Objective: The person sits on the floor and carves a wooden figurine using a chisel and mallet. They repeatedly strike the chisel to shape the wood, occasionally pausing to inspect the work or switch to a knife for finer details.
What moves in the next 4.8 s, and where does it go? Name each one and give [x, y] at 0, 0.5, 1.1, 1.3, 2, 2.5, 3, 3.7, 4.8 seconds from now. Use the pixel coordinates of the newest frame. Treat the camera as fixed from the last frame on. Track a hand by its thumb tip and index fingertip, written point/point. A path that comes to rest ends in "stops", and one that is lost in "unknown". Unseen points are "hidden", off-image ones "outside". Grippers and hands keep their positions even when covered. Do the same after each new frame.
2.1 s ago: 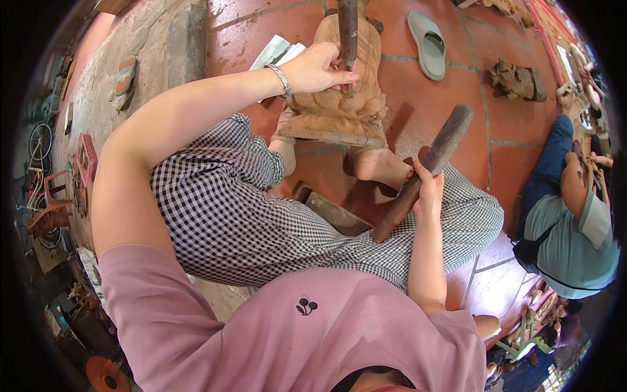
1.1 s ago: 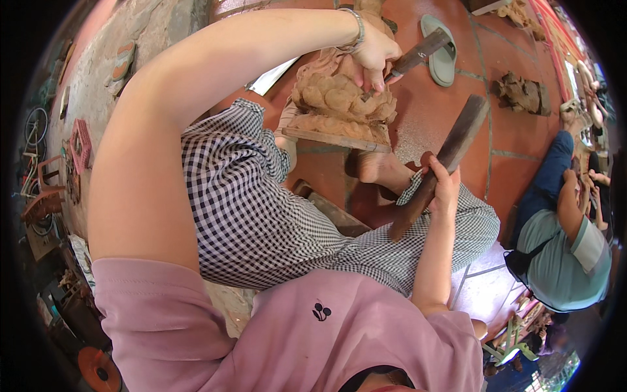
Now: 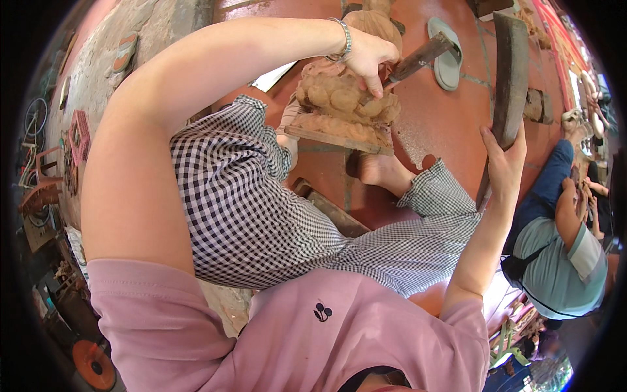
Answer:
wooden-handled chisel: [416, 61] [423, 64] [420, 66] [420, 67] [396, 62] [392, 56] [382, 67] [373, 77] hidden
flat wooden mallet: [506, 106] [516, 113] [497, 99] [500, 98] [478, 92] [494, 96] [475, 87] [459, 92] [441, 121]
left hand: [382, 96]/[387, 85] [385, 95]/[391, 84] [380, 98]/[389, 86] [378, 99]/[386, 86] [372, 104]/[376, 88] [369, 97]/[371, 86] [362, 100]/[368, 90] [359, 106]/[359, 92] [354, 104]/[368, 90]
right hand: [484, 127]/[505, 103] [491, 127]/[501, 118] [483, 126]/[504, 97] [481, 127]/[502, 99] [469, 130]/[489, 99] [468, 135]/[494, 106] [486, 136]/[499, 85] [489, 152]/[496, 91] [476, 152]/[477, 100]

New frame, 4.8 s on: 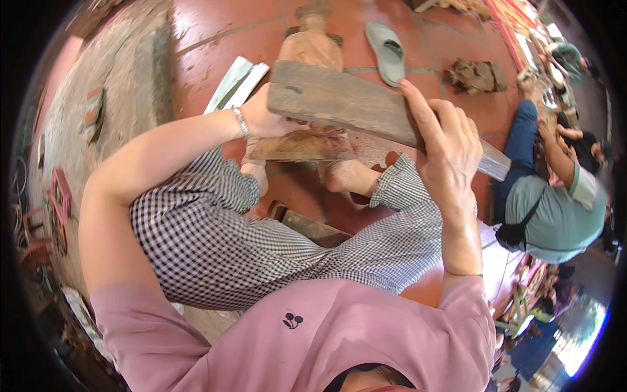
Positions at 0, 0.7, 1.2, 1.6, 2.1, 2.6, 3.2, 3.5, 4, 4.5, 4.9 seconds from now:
wooden-handled chisel: hidden [306, 95] [309, 93] [311, 92] [313, 90] [304, 81] [276, 52] [274, 50] [283, 64] [288, 79] [267, 42]
flat wooden mallet: [382, 115] [388, 117] [378, 132] [382, 133] [400, 141] [384, 160] [372, 170] [372, 171] [368, 170] [362, 169] [360, 168]
left hand: [304, 122]/[314, 105] [309, 119]/[304, 111] [303, 128]/[306, 115] [312, 127]/[315, 114] [308, 123]/[305, 113] [314, 116]/[308, 112] [302, 77]/[298, 79] [300, 72]/[297, 72] [318, 95]/[310, 95] [315, 107]/[313, 106] [299, 62]/[295, 64]
right hand: [426, 134]/[409, 84] [421, 155]/[422, 103] [416, 154]/[413, 108] [419, 163]/[417, 115] [380, 167]/[390, 148] [375, 161]/[380, 154] [365, 160]/[366, 161] [366, 160]/[368, 160] [363, 160]/[364, 159] [359, 158]/[361, 157] [358, 156]/[360, 156]

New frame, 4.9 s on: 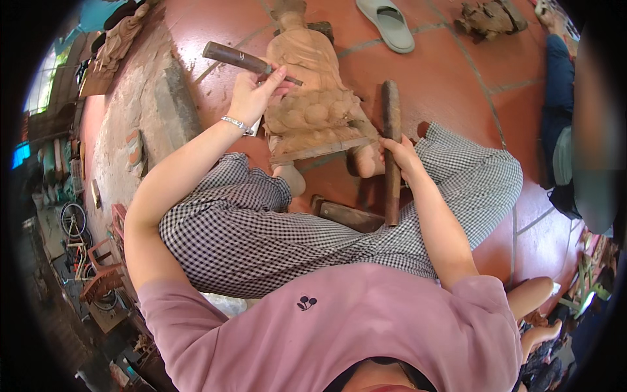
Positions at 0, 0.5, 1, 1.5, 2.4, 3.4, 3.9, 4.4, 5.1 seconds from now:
wooden-handled chisel: [247, 62] [211, 54] [237, 71] [227, 89] [232, 99] [178, 47] [283, 70] [272, 67] [321, 73]
flat wooden mallet: [392, 150] [393, 139] [374, 120] [365, 134] [365, 134] [370, 137] [385, 147] [390, 145] [391, 39]
left hand: [282, 69]/[282, 70] [225, 71]/[227, 75] [239, 87]/[237, 87] [234, 103]/[235, 106] [245, 110]/[245, 108] [214, 63]/[211, 55] [293, 107]/[289, 95] [294, 103]/[293, 101] [307, 117]/[293, 105]
right hand: [381, 138]/[385, 138] [383, 142]/[398, 112] [373, 152]/[381, 121] [325, 162]/[329, 138] [323, 166]/[323, 147] [362, 157]/[385, 122] [376, 141]/[374, 143] [378, 143]/[378, 139] [425, 81]/[422, 38]

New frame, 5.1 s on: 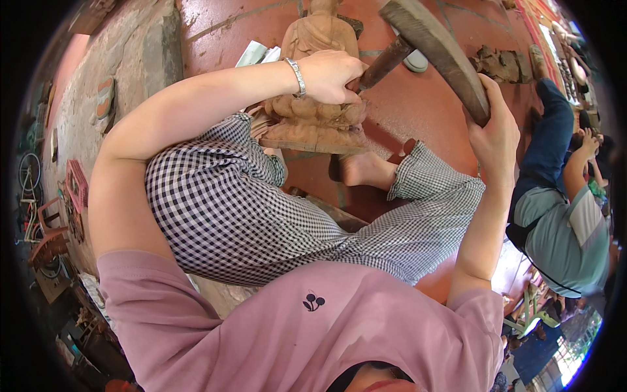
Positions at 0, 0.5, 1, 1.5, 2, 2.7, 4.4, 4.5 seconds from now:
wooden-handled chisel: [382, 66] [389, 71] [388, 67] [384, 63] [380, 66] [371, 103] [356, 47] [356, 51]
flat wooden mallet: [451, 64] [458, 84] [481, 93] [468, 90] [458, 97] [432, 104] [416, 138] [415, 138]
left hand: [356, 100]/[345, 84] [357, 100]/[349, 88] [358, 101]/[352, 86] [354, 100]/[350, 87] [356, 102]/[350, 90] [346, 114]/[344, 104] [352, 91]/[342, 86] [350, 93]/[340, 88]
right hand: [467, 105]/[478, 74] [462, 125]/[475, 100] [461, 127]/[478, 104] [458, 128]/[474, 107] [454, 138]/[469, 117] [449, 148]/[460, 117] [403, 151]/[407, 144] [402, 151]/[407, 144]

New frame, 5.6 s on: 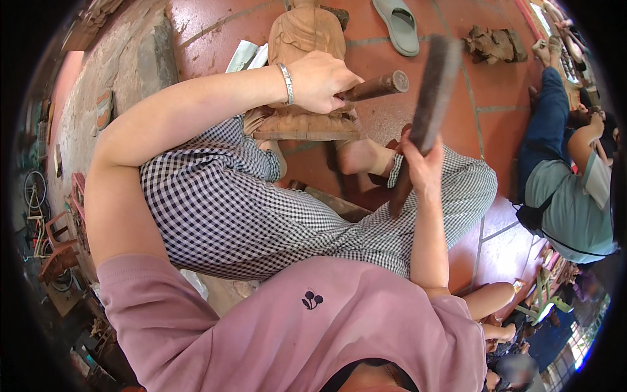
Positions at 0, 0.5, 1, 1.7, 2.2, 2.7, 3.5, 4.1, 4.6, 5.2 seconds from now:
wooden-handled chisel: [370, 89] [388, 103] [386, 101] [374, 109] [378, 44] [389, 58] [393, 64] [394, 71] [393, 59] [388, 75]
flat wooden mallet: [426, 120] [456, 99] [491, 127] [426, 102] [475, 102] [481, 103] [478, 88] [456, 80] [500, 100] [487, 87]
left hand: [340, 102]/[348, 90] [340, 103]/[358, 92] [338, 104]/[359, 91] [331, 105]/[353, 97] [362, 85]/[358, 74] [357, 90]/[355, 73] [356, 93]/[357, 79] [351, 98]/[369, 79] [357, 90]/[370, 72] [350, 104]/[355, 87]
right hand: [404, 138]/[413, 129] [439, 139]/[460, 111] [440, 134]/[460, 124] [428, 141]/[446, 112] [438, 133]/[453, 118] [448, 128]/[466, 107] [458, 124]/[470, 93] [457, 130]/[473, 100] [461, 128]/[476, 110] [456, 132]/[475, 107]

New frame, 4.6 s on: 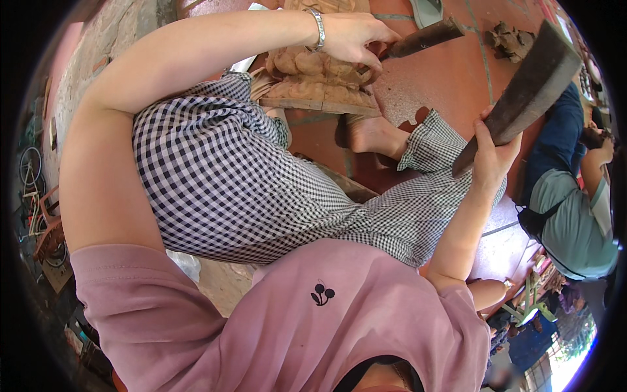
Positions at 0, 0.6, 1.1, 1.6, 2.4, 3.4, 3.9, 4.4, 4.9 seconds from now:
wooden-handled chisel: [419, 41] [413, 55] [363, 69] hidden hidden [354, 61] [355, 74] [359, 72] [367, 66]
flat wooden mallet: [519, 98] [507, 84] [441, 92] [433, 110] [442, 113] [447, 104] [437, 110] [424, 104] [399, 94]
left hand: [380, 66]/[394, 50] [371, 79]/[379, 62] [352, 83]/[345, 69] [345, 84]/[352, 74] [347, 81]/[350, 68] [348, 83]/[348, 72] stops
right hand: [479, 118]/[496, 104] [473, 122]/[493, 100] [453, 128]/[471, 94] [424, 128]/[457, 105] [445, 141]/[465, 112] [442, 141]/[472, 114] [432, 135]/[463, 109] [423, 136]/[444, 105] [386, 122]/[391, 98]

